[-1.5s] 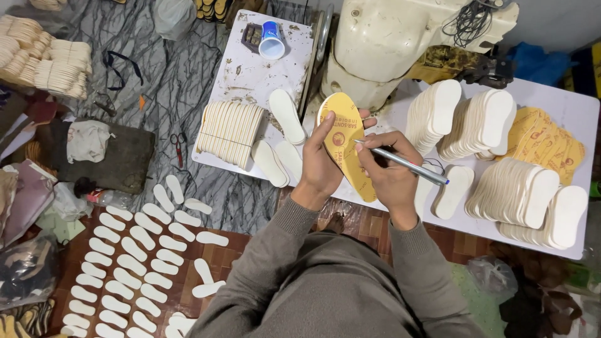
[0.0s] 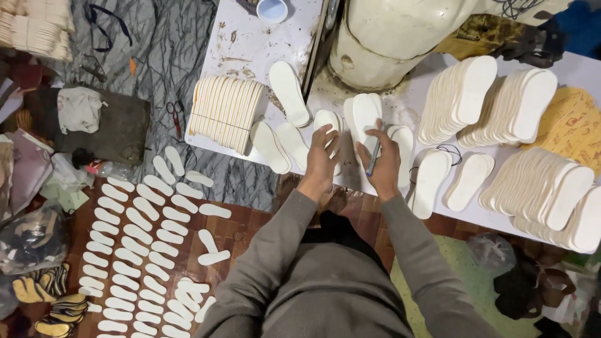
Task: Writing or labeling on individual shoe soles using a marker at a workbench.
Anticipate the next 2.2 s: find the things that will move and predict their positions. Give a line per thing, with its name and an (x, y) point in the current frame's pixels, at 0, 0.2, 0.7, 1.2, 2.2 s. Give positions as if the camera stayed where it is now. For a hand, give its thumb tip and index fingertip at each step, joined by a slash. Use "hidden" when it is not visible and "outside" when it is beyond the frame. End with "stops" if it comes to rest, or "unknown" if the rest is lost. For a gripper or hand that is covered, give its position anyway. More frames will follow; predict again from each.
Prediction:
silver marker pen with blue tip: (374, 155) (363, 141) (392, 91) stops
white insoles with yellow printed backing: (366, 130) (358, 122) (359, 127) (361, 120) (380, 173)
small stack of white insoles: (430, 183) (430, 183) (430, 183) (430, 183) (442, 176)
left hand: (321, 129)/(331, 125) (322, 138)/(332, 136) (319, 147)/(324, 145) (320, 146)/(324, 145) (395, 158)/(381, 153)
right hand: (356, 141)/(367, 129) (354, 134)/(359, 122) (380, 106)/(387, 87) (354, 139)/(366, 115) (434, 190)/(459, 172)

